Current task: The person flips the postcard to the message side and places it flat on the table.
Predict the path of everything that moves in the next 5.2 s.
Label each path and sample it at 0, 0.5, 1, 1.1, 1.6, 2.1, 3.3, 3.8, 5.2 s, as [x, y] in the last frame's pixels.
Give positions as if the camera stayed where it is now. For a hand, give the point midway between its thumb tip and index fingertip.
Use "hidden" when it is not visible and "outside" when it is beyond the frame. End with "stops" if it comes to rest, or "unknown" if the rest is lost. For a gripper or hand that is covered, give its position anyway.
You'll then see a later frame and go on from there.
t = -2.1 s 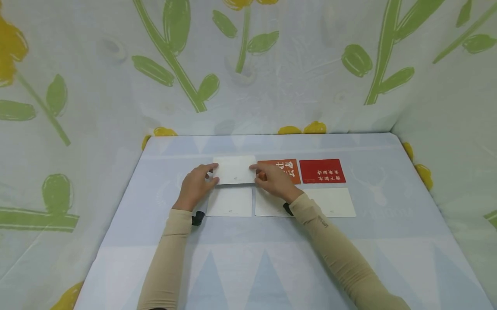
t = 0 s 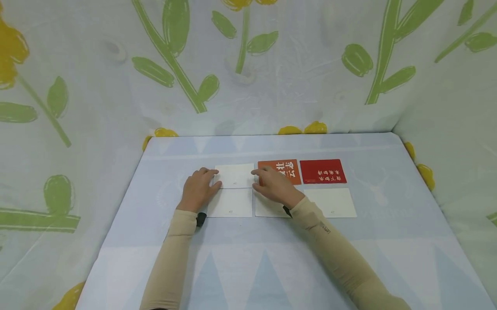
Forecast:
left hand: [217, 178] [222, 175] [230, 174] [232, 175] [248, 177] [257, 174] [264, 171] stops
right hand: [251, 181] [268, 172] [291, 167] [294, 168] [304, 171] [313, 174] [301, 170] [298, 164] [294, 158]

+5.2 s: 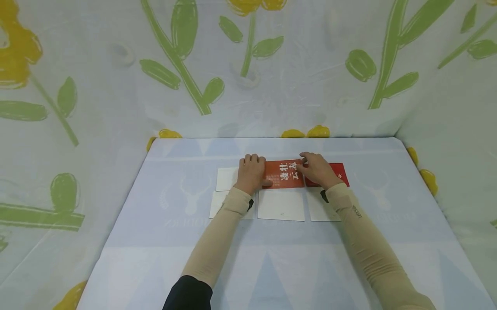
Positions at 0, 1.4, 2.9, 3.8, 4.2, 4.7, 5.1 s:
right hand: [297, 161] [304, 169] [307, 171] [308, 171] [310, 170] [309, 171] [307, 173]

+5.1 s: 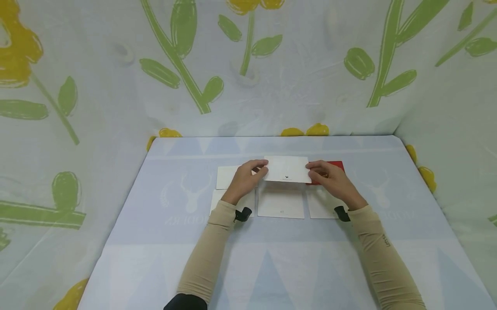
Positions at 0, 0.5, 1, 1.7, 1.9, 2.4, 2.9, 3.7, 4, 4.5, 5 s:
left hand: [266, 166] [265, 169] [264, 171] [263, 175] [263, 175] [263, 175] [261, 173] [265, 172] [270, 171] [280, 170] [291, 171]
right hand: [306, 171] [303, 174] [299, 177] [294, 181] [294, 181] [294, 181] [296, 178] [308, 171] [323, 164] [339, 165] [342, 167]

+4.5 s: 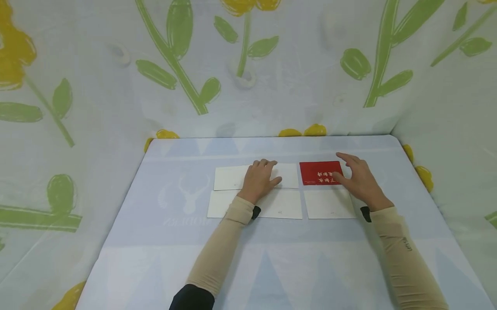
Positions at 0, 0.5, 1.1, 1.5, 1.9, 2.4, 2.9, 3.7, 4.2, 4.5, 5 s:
red postcard with white lettering: [322, 173] [322, 173] [322, 173] [323, 172] [323, 172] [322, 172] [323, 171] [326, 168] [327, 162] [326, 165] [326, 167]
left hand: [277, 170] [288, 172] [302, 170] [303, 170] [304, 171] [305, 171] [306, 169] [304, 162] [303, 165] [303, 167] [303, 171]
right hand: [335, 165] [339, 167] [337, 166] [337, 167] [337, 170] [337, 170] [337, 169] [343, 163] [346, 161] [347, 164] [347, 166]

